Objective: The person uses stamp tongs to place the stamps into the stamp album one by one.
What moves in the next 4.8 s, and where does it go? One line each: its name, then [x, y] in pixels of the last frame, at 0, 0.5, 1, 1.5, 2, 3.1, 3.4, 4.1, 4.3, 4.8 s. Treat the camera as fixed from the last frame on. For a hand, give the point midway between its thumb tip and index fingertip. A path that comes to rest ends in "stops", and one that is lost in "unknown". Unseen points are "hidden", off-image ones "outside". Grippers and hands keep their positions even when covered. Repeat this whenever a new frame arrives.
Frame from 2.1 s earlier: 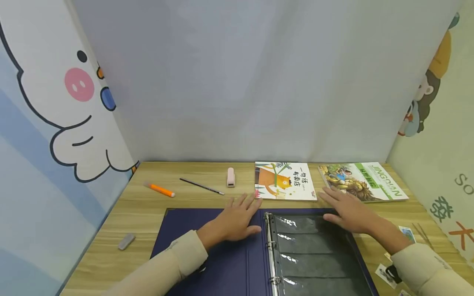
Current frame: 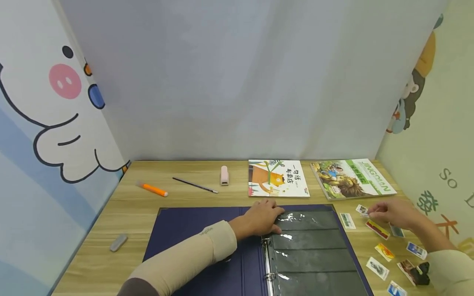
metal stamp tongs: [370, 214] [360, 220] [355, 206] [307, 197] [295, 211] [359, 197] [377, 206] [357, 193] [338, 191] [319, 207]
white and green stamp: [347, 220] [347, 220] [343, 209] [299, 202] [292, 221] stops
small white stamp with dark picture: [362, 210] [362, 210] [362, 210] [362, 210] [362, 210] [362, 210] [362, 210] [346, 200] [327, 197] [313, 218]
right hand: [357, 210] [354, 219] [345, 205] [304, 194] [292, 206] [351, 195] [369, 202] [349, 190] [332, 188] [314, 200]

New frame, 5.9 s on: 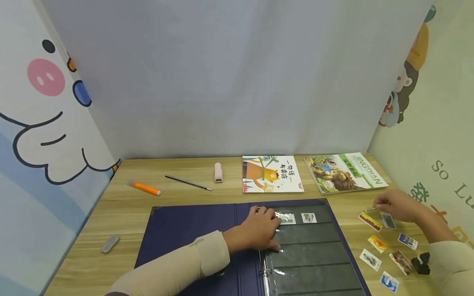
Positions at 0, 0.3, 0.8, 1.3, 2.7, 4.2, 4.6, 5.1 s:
metal stamp tongs: [372, 209] [386, 217] [381, 212] [334, 205] [317, 206] [364, 204] [321, 205] [314, 224]
long yellow and red stamp: [370, 221] [370, 221] [368, 216] [322, 211] [289, 238] stops
light blue-green stamp: [388, 220] [388, 220] [388, 220] [388, 220] [388, 220] [352, 208] [313, 212] [313, 236]
right hand: [363, 204] [376, 212] [371, 209] [328, 200] [312, 202] [356, 201] [317, 199] [310, 214]

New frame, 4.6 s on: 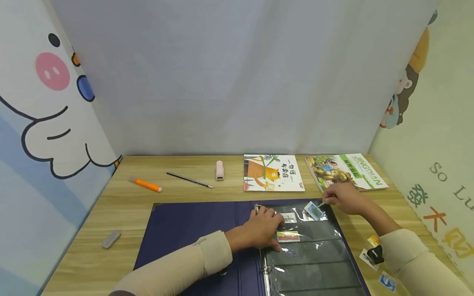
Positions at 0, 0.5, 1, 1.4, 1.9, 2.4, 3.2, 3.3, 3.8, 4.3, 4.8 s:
metal stamp tongs: [322, 204] [315, 223] [321, 212] [356, 225] [375, 247] [379, 247] [346, 223] [335, 220] [306, 231] [299, 244] [312, 229]
light blue-green stamp: [314, 211] [313, 234] stops
white stamp with grey drawing: [368, 259] [368, 259] [368, 259] [368, 259] [368, 259] [368, 259] [337, 231] [327, 229] [303, 243] [298, 256] [297, 257]
left hand: [277, 231] [276, 232] [278, 229] [278, 243] [279, 248] stops
right hand: [318, 199] [310, 213] [315, 207] [347, 219] [367, 239] [370, 240] [338, 216] [330, 213] [301, 222] [294, 234] [307, 222]

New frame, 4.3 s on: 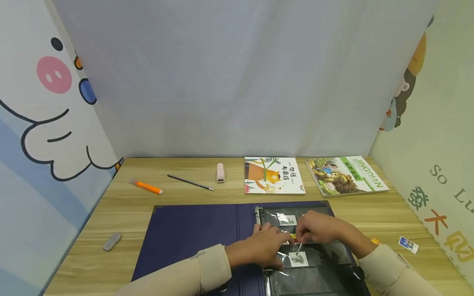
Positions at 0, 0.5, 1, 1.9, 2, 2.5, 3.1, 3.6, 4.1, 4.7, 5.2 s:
metal stamp tongs: [300, 247] [312, 232] [367, 228] [380, 233] [376, 229] [334, 221] [323, 245] [340, 227] [388, 224] [418, 239] [420, 241]
orange-yellow stamp: [375, 242] [375, 242] [375, 242] [368, 240] [363, 238] [325, 231] [320, 259] stops
left hand: [283, 251] [283, 252] [282, 252] [282, 251] [282, 251] [283, 252] [282, 252] [283, 249] [282, 272] stops
right hand: [294, 236] [307, 224] [357, 224] [371, 227] [366, 224] [329, 215] [316, 235] [334, 221] [378, 219] [408, 232] [408, 236]

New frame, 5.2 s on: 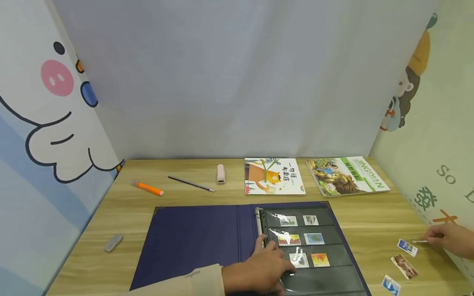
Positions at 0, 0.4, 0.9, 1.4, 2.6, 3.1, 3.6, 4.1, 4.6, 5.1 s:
metal stamp tongs: [422, 241] [409, 234] [348, 227] [309, 253] [334, 241] [402, 248] [385, 241] [368, 234] [330, 251] [333, 266]
dark blue stamp: [407, 247] [399, 238] [339, 234] [305, 264] [306, 285] stops
large brown stamp: [404, 266] [404, 266] [404, 266] [404, 266] [404, 266] [404, 266] [382, 256] [359, 245] [330, 266] [334, 282]
right hand: [410, 236] [400, 229] [340, 221] [305, 244] [330, 234] [394, 242] unknown

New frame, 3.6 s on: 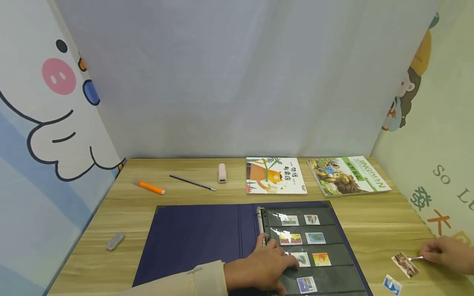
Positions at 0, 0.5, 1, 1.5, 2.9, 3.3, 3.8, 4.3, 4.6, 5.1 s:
metal stamp tongs: [387, 241] [370, 234] [331, 250] [334, 265] [397, 272] [371, 257] [334, 256] [322, 261] [320, 269] [322, 290]
large brown stamp: [383, 255] [361, 245] [332, 265] [336, 282] stops
bright blue and white stamp: [393, 284] [393, 284] [393, 284] [393, 284] [392, 284] [365, 271] [331, 270] [321, 276] [320, 284] hidden
left hand: [287, 274] [287, 274] [287, 274] [287, 274] outside outside [294, 293] [298, 294] stops

